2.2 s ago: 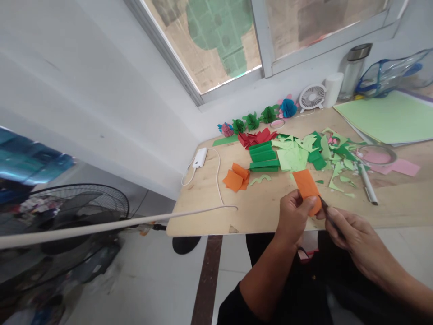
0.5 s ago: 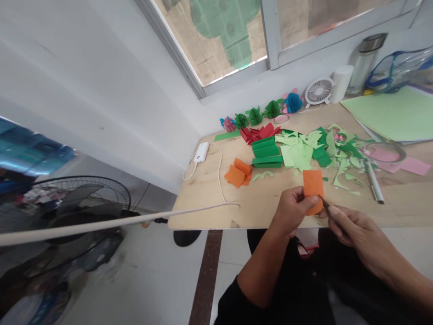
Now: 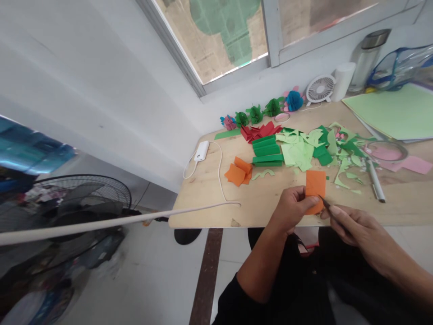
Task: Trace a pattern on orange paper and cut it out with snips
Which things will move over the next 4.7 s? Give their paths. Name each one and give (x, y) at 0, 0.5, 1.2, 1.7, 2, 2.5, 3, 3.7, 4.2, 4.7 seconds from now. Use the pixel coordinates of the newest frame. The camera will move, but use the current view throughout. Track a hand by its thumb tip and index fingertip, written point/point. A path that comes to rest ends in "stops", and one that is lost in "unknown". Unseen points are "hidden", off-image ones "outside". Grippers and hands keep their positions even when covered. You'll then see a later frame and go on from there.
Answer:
folded orange paper piece: (315, 190) (315, 192) (318, 193) (320, 193) (319, 192) (317, 191) (316, 193) (315, 200) (308, 199) (309, 202)
small black snips: (332, 212) (331, 212) (333, 211) (334, 207) (333, 207) (332, 204) (335, 209) (329, 206) (320, 205) (319, 199)
left hand: (325, 199)/(321, 202) (327, 198)/(322, 202) (325, 197)/(312, 204) (325, 196)/(313, 204) (324, 196)/(311, 202) (323, 193)/(312, 200) (322, 196)/(314, 204) (323, 202)/(319, 213) (305, 196)/(299, 200) (310, 200)/(307, 205)
right hand: (328, 206)/(342, 234) (326, 206)/(343, 232) (328, 206)/(343, 233) (331, 204)/(338, 227) (332, 204)/(339, 227) (329, 202)/(333, 222) (330, 205)/(342, 233) (322, 206)/(323, 223) (317, 204)/(334, 231) (317, 205)/(328, 227)

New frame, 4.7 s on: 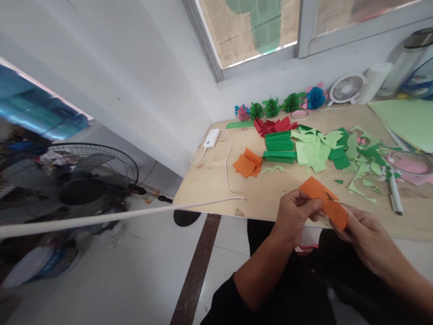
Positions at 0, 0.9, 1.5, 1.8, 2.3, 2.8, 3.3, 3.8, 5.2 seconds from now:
small black snips: (335, 200) (343, 225) (344, 228) (345, 229) (343, 228) (343, 227) (342, 227) (343, 227) hidden
right hand: (334, 206)/(339, 229) (335, 205)/(347, 235) (337, 208)/(346, 238) (334, 209)/(346, 238) (333, 209)/(347, 241) stops

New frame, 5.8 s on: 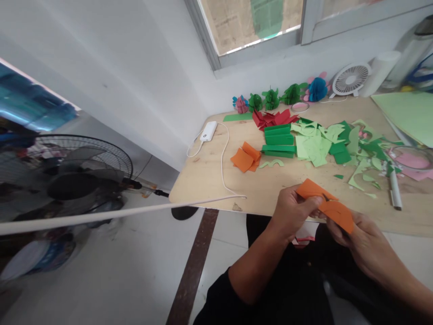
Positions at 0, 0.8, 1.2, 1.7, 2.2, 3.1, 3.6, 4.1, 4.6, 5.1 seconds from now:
folded orange paper piece: (327, 204) (325, 209) (324, 209) (325, 209) (322, 210) stops
small black snips: hidden hidden hidden hidden (329, 207) (330, 214) stops
left hand: (327, 199)/(323, 201) (329, 202)/(324, 203) (329, 201)/(323, 202) (329, 202)/(324, 202) (328, 200)/(322, 203) (325, 198)/(314, 206) stops
right hand: (327, 211)/(345, 240) (328, 215)/(346, 243) (325, 214)/(340, 241) (328, 212)/(326, 232) (331, 209)/(341, 239) (328, 210)/(343, 244) (330, 210)/(342, 243) (329, 210)/(340, 243) (326, 210)/(339, 240) (326, 209)/(337, 240)

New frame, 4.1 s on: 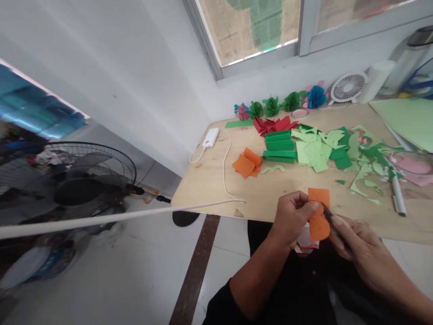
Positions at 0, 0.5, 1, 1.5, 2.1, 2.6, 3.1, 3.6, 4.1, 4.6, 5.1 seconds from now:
small black snips: (334, 225) (333, 222) (333, 223) (333, 224) (333, 223) (331, 215) stops

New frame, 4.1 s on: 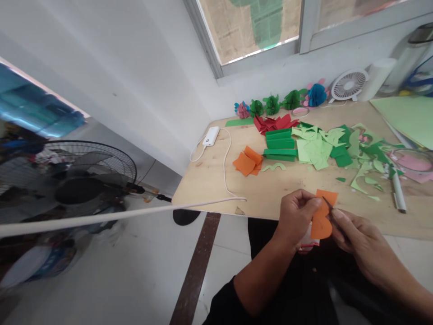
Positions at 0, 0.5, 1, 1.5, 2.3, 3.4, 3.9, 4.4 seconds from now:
folded orange paper piece: (323, 216) (324, 217) (322, 218) (324, 220) (320, 222) (319, 223) (319, 220) (322, 207)
small black snips: (333, 212) (332, 212) (332, 212) (331, 213) (332, 214) (332, 214) (332, 211) (337, 200)
left hand: (328, 198)/(318, 205) (326, 198)/(318, 207) (326, 196)/(317, 206) (325, 198)/(317, 206) (326, 201)/(319, 206) (326, 201)/(320, 208) (325, 199)/(321, 204) (331, 186)/(324, 191)
right hand: (331, 209)/(343, 240) (329, 209)/(342, 239) (329, 209)/(343, 242) (328, 209)/(342, 239) (331, 210)/(345, 243) (330, 209)/(342, 242) (332, 205)/(344, 238) (334, 191)/(344, 221)

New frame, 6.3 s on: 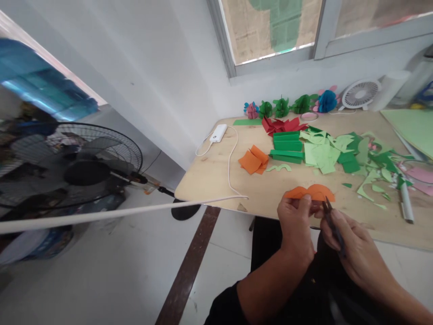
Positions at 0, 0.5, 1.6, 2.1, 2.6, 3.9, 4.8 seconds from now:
folded orange paper piece: (310, 193) (310, 191) (311, 191) (310, 191) (309, 190) (309, 189) (320, 197)
small black snips: (333, 225) (331, 219) (331, 218) (330, 219) (330, 218) (331, 217) (344, 193)
right hand: (330, 209)/(337, 244) (328, 204)/(335, 239) (328, 205)/(335, 237) (325, 203)/(336, 236) (327, 204)/(334, 232) (328, 207)/(338, 237) (328, 194)/(329, 203)

